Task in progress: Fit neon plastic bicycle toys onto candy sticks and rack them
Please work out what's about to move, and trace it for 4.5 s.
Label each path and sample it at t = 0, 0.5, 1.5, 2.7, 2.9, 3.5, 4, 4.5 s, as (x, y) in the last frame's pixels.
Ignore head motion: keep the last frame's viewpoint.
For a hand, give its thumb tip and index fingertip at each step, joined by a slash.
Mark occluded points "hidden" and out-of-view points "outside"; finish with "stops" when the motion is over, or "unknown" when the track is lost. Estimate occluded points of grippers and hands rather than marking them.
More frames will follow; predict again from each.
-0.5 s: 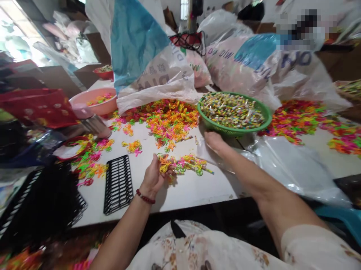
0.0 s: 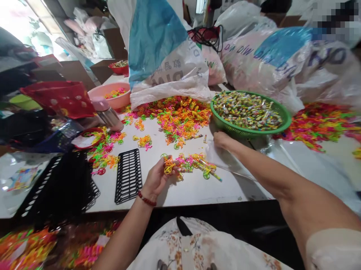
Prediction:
yellow-green bicycle toy on candy stick: hidden hidden (168, 169) (174, 173) (174, 174) (175, 175) hidden hidden
left hand: (165, 158)/(172, 158) (171, 163)/(168, 160) (167, 165)/(164, 164) (171, 164)/(171, 170) (171, 164)/(171, 170) (173, 164)/(173, 170) (153, 145)/(146, 142) (143, 144)/(141, 139)

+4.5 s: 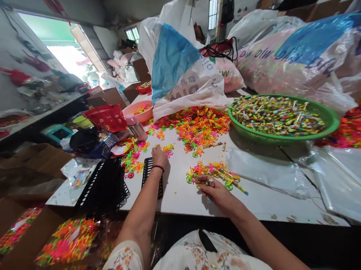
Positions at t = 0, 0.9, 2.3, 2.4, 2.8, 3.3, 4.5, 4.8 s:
bunch of orange bicycle toys: (168, 150) (198, 177) (196, 183) (195, 185) (192, 188) (195, 188) hidden hidden
yellow bicycle toy: hidden (165, 148) (165, 148) (165, 148) (165, 148) (165, 148) (189, 172) (198, 180)
left hand: (165, 152)/(162, 148) (195, 178)/(192, 175) (195, 179)/(192, 178) (194, 178)/(191, 179) (191, 176)/(190, 181) unknown
right hand: (199, 185)/(198, 180) (206, 164)/(208, 163) (202, 181)/(201, 179) (202, 182)/(200, 180) (200, 186)/(199, 184) (209, 192)/(196, 186) (199, 181)/(194, 176) (204, 181)/(202, 180)

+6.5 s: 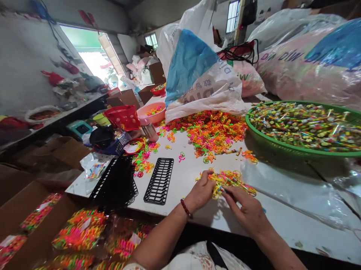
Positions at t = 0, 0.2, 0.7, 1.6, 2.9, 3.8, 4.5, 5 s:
yellow bicycle toy: (217, 190) (234, 179) hidden hidden hidden hidden hidden hidden
pink bicycle toy: (182, 157) (182, 157) (183, 159) (162, 173) (195, 194) (197, 196) stops
small yellow plastic toy piece: (168, 147) (168, 147) (168, 147) (170, 146) (196, 186) hidden hidden hidden
left hand: (210, 179)/(213, 176) (189, 160)/(189, 161) (184, 156)/(180, 156) (161, 173)/(159, 173) (199, 187)/(196, 189) (196, 186)/(198, 194) (195, 185)/(195, 192) (197, 184)/(197, 195)
right hand: (226, 194)/(221, 188) (239, 186)/(238, 178) (224, 175)/(221, 172) (173, 148)/(173, 148) (198, 190)/(195, 187) (203, 192)/(200, 188) (195, 188)/(196, 190) (196, 188)/(198, 190)

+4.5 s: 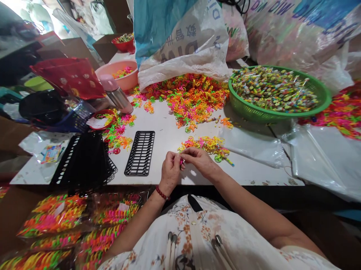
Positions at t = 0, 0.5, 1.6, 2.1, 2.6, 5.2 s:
pink bicycle toy: (182, 162) (183, 163) hidden hidden (179, 150) hidden

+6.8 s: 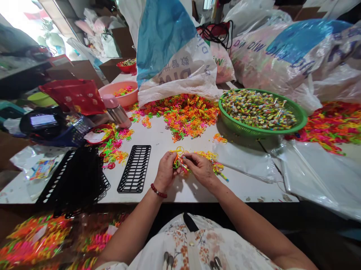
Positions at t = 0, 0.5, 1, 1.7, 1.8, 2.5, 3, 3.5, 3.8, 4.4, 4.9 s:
yellow bicycle toy on candy stick: (179, 157) (183, 159) (183, 167) hidden hidden hidden hidden hidden hidden hidden hidden
pink and green bicycle toy: hidden hidden hidden hidden hidden hidden (157, 127) (164, 136) (180, 154) (188, 160) (188, 167)
wrapped candy stick: hidden hidden hidden hidden hidden hidden (194, 133) (191, 145) (187, 154) (193, 162) (194, 165)
left hand: (178, 152)/(177, 157) (181, 155)/(180, 160) (184, 158)/(179, 163) (186, 146)/(184, 150) (186, 143)/(185, 148) (177, 131)/(177, 131) (160, 127)/(158, 129) (165, 140)/(166, 141) (179, 150)/(179, 157) (185, 156)/(185, 162) (184, 158)/(184, 164)
right hand: (183, 159)/(180, 157) (188, 163)/(186, 160) (187, 168)/(183, 169) (208, 142)/(207, 139) (198, 150)/(197, 146) (215, 130)/(214, 132) (194, 135)/(194, 134) (191, 144)/(189, 144) (188, 154)/(185, 154) (192, 164)/(189, 165) (192, 168)/(189, 166)

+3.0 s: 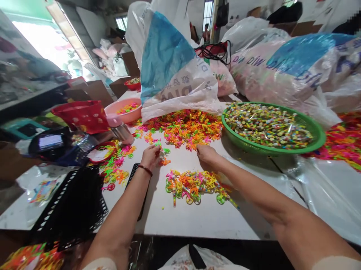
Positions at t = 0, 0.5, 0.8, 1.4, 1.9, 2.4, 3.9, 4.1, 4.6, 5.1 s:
black slotted plastic rack: (134, 174) (134, 174) (134, 174) (134, 174) (134, 174) (134, 174) (132, 188) (132, 188) (135, 191) (140, 192)
pink and green bicycle toy: (159, 146) (164, 158) (181, 179) (190, 186) (190, 194) (193, 201) (119, 196) (118, 199) (113, 204) (115, 204)
wrapped candy stick: (197, 150) (194, 167) (189, 178) (196, 189) (197, 193) (198, 209) hidden hidden hidden hidden
left hand: (162, 145)/(159, 147) (165, 162)/(166, 163) (179, 175)/(180, 182) (186, 182)/(187, 188) (186, 184)/(186, 190) (188, 194)/(189, 201) (133, 216)/(105, 200) (130, 214)/(105, 200) (136, 215)/(103, 201) (138, 217)/(105, 200)
right hand: (198, 153)/(198, 151) (193, 166)/(192, 166) (190, 179)/(187, 178) (195, 191)/(192, 192) (194, 197)/(191, 194) (195, 211)/(191, 209) (117, 204)/(120, 203) (123, 205)/(121, 206) (132, 208)/(130, 204) (172, 196)/(177, 196)

